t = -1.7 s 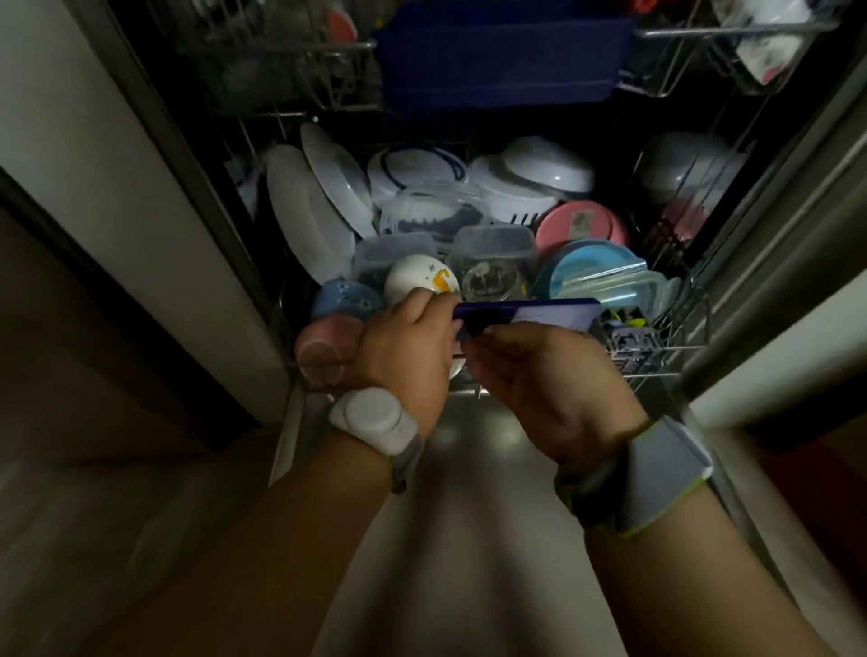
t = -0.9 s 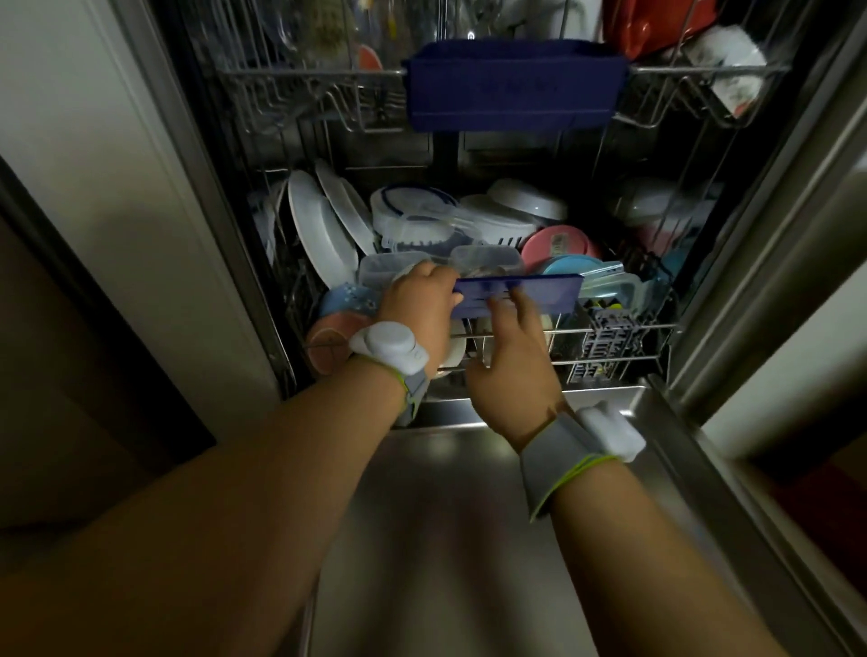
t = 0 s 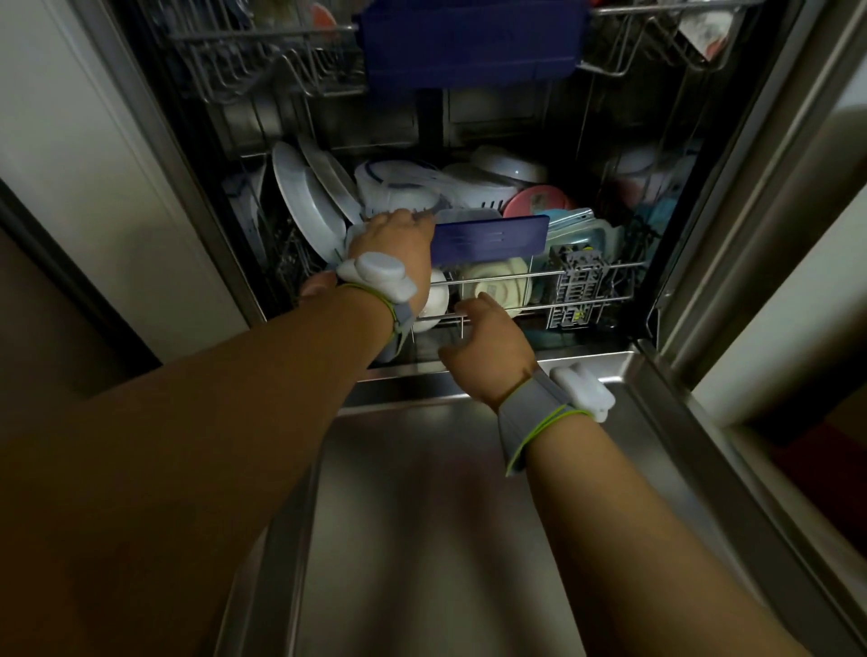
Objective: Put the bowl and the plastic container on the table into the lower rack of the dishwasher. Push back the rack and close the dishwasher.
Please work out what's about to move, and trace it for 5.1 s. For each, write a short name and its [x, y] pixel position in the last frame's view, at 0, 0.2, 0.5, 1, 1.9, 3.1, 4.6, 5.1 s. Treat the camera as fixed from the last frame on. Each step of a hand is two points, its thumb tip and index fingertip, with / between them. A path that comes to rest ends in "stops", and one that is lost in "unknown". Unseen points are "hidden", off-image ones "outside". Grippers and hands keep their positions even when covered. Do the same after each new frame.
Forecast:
stainless steel dishwasher door: [481, 555] [481, 555] [481, 555] [481, 555] [481, 555] outside outside hidden
left hand: [426, 261]/[424, 220] [419, 274]/[439, 210] [435, 284]/[442, 235] [434, 269]/[429, 242] [407, 560]/[412, 483] outside unknown
right hand: [446, 337]/[454, 306] [450, 338]/[462, 299] [460, 325]/[470, 292] [465, 323]/[476, 295] [410, 521]/[410, 479] outside outside unknown

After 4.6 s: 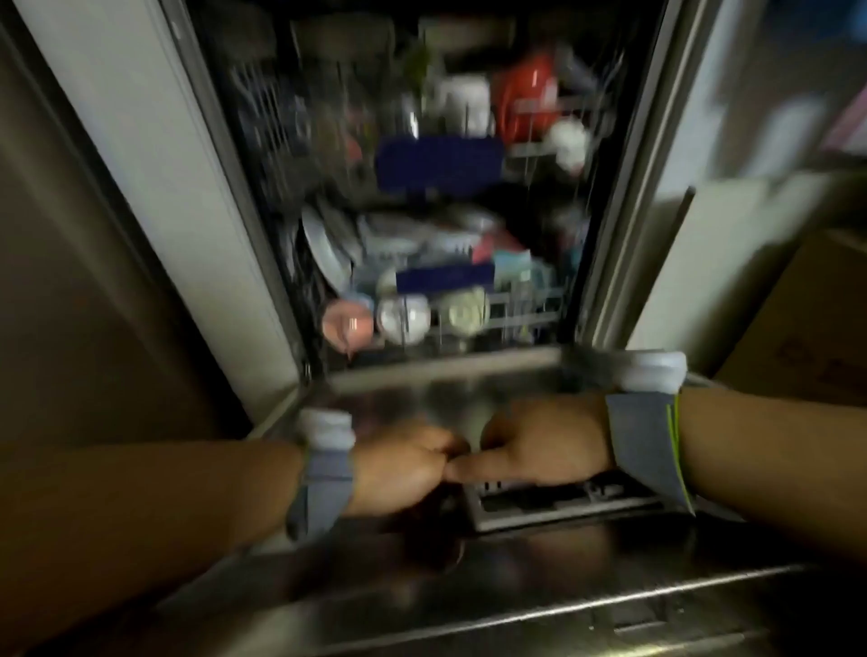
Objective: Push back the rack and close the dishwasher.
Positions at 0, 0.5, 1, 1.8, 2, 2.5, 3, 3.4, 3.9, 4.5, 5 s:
stainless steel dishwasher door: [467, 474] [446, 340] [420, 181] [429, 183] [428, 182] [422, 179] [419, 181] stops

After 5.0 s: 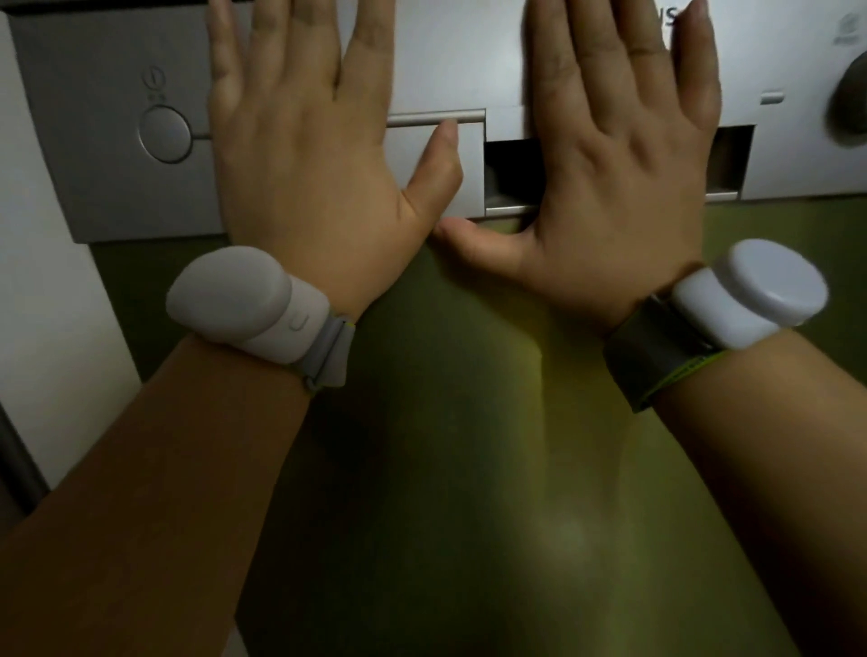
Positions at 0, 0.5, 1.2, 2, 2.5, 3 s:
stainless steel dishwasher door: [522, 454] [526, 476] stops
left hand: [449, 114]/outside [452, 210]/[389, 56] [466, 606]/[458, 494] [441, 613]/[450, 501] outside/[428, 532] outside/[417, 520]
right hand: [436, 208]/outside [457, 270]/[554, 111] [508, 603]/[566, 494] [497, 641]/[559, 509] outside/[547, 543] outside/[526, 554]

